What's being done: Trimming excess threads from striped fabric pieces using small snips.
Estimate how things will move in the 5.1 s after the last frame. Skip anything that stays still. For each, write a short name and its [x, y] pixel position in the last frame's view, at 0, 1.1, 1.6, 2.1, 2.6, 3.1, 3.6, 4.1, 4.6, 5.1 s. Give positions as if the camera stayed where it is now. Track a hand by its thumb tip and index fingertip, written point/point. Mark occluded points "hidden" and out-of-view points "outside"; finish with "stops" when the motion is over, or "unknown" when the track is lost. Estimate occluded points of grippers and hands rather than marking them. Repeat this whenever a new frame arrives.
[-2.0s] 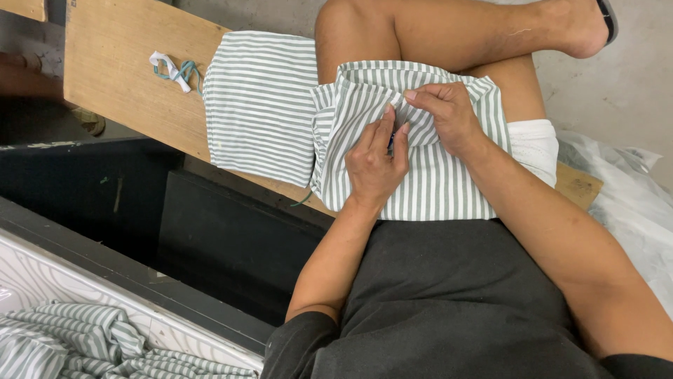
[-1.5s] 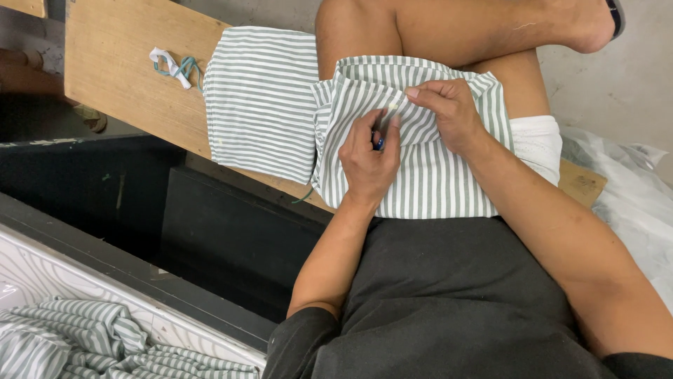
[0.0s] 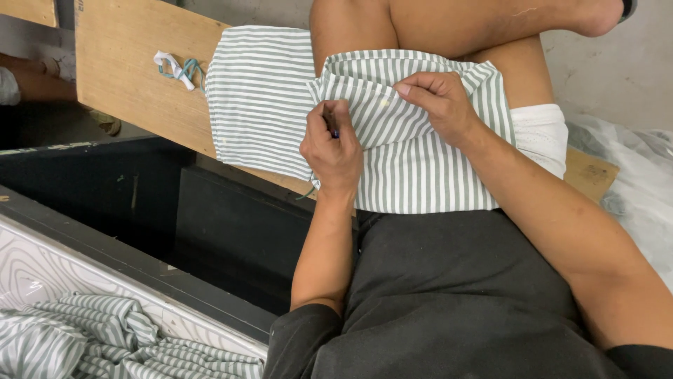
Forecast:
small blue thread snips: [332, 125] [372, 131] [373, 131] [373, 131] [372, 130] [371, 132] [375, 130] stops
left hand: [344, 105]/[336, 102] [387, 114]/[375, 98] [389, 114]/[376, 98] [389, 114]/[377, 98] [388, 113]/[377, 98] [387, 113]/[377, 100] [391, 114]/[380, 100] stops
right hand: [400, 83]/[392, 94] [394, 87]/[391, 93] [395, 85]/[392, 92] [394, 85]/[392, 92] [393, 86]/[389, 93] [396, 82]/[397, 96] [396, 83]/[397, 97] [396, 82]/[400, 98] [393, 83]/[397, 100] [395, 81]/[410, 104]

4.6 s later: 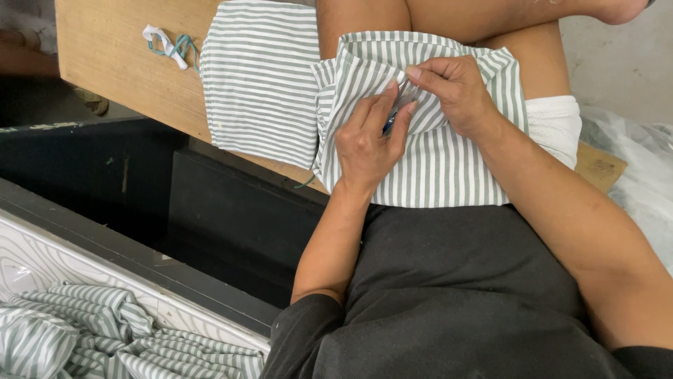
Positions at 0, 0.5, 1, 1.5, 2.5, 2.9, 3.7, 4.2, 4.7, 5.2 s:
small blue thread snips: [390, 122] [388, 121] [387, 122] [388, 122] [391, 118] [365, 115] [358, 111] [388, 100] [388, 106] [385, 107]
left hand: [411, 104]/[396, 85] [408, 105]/[395, 87] [407, 106]/[394, 86] [408, 106]/[394, 86] [383, 99]/[396, 91] [376, 93]/[374, 94] [385, 98]/[358, 79] [397, 99]/[387, 86] [398, 97]/[391, 84] [396, 97]/[391, 81]
right hand: [407, 69]/[410, 87] [410, 66]/[424, 92] [410, 68]/[413, 87] [409, 68]/[415, 89] [407, 74]/[421, 100] [408, 72]/[430, 100] [408, 76]/[400, 81] stops

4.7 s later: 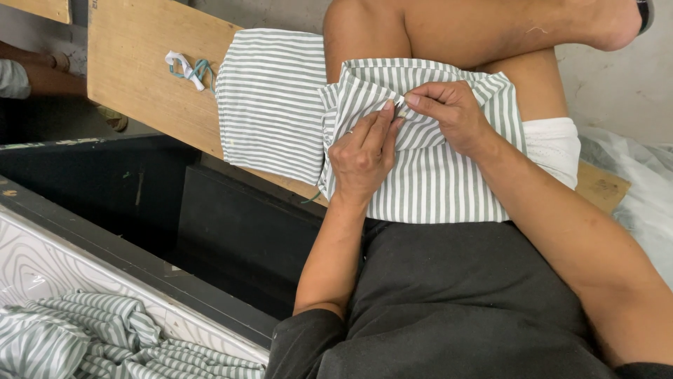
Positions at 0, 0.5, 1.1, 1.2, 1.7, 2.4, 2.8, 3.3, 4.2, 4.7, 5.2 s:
small blue thread snips: [389, 126] [386, 128] [383, 127] [369, 139] [352, 122] [350, 121] [348, 123] [347, 121] [347, 121] [349, 120] [352, 114]
left hand: [399, 118]/[392, 107] [397, 118]/[392, 104] [395, 116]/[387, 101] [389, 119]/[376, 96] [356, 118]/[363, 95] [359, 118]/[351, 110] [361, 120]/[353, 116] [366, 120]/[357, 113] [369, 123]/[359, 103] [370, 126]/[359, 99] [370, 123]/[355, 97]
right hand: [411, 94]/[403, 102] [414, 94]/[404, 101] [415, 94]/[405, 100] [416, 94]/[406, 102] [407, 107]/[403, 99] [401, 118]/[408, 120] [385, 116]/[384, 113] [380, 124]/[387, 120] [381, 116]/[387, 119] stops

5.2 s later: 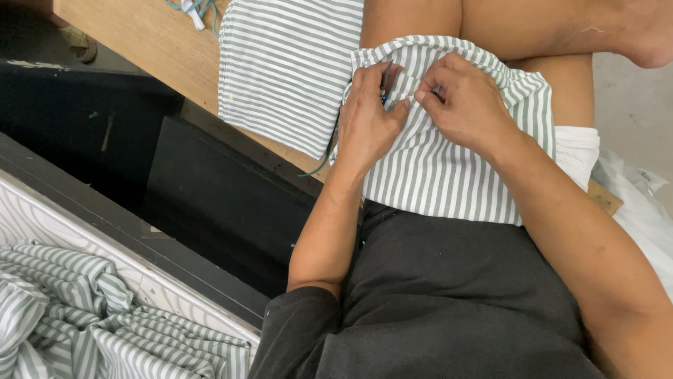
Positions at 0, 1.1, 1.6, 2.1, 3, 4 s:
small blue thread snips: [386, 87] [382, 88] [377, 93] [382, 102] [395, 98] [409, 114]
left hand: [404, 101]/[392, 68] [398, 104]/[392, 70] [398, 105]/[380, 61] [373, 111]/[382, 86] [413, 102]/[406, 77] [412, 117]/[419, 100]
right hand: [419, 91]/[423, 96] [419, 92]/[421, 91] [422, 87]/[423, 95] [419, 90]/[419, 99] [425, 89]/[421, 98] [444, 80]/[438, 96]

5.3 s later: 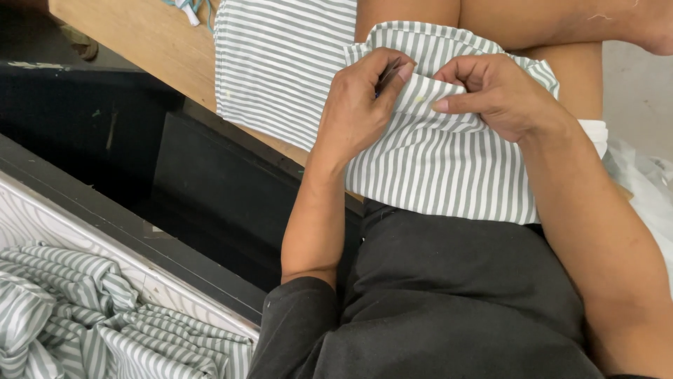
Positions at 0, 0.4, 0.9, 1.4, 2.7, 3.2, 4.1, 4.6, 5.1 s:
small blue thread snips: [383, 80] [378, 78] [376, 82] [373, 82] [387, 108] [367, 100] [396, 108] [367, 101] [394, 87]
left hand: [407, 68]/[411, 72] [403, 66]/[411, 59] [400, 71]/[406, 61] [397, 70]/[403, 60] [407, 85]/[409, 72] [391, 75]/[393, 75] [394, 78]/[412, 76] [400, 90]/[376, 62] [390, 84]/[395, 70]
right hand: [436, 108]/[433, 86] [440, 114]/[434, 87] [447, 106]/[438, 84] [449, 95]/[441, 89] [424, 86]/[416, 80] [427, 85]/[417, 77] [427, 79]/[416, 82] [428, 76]/[421, 77] [431, 73]/[420, 74]

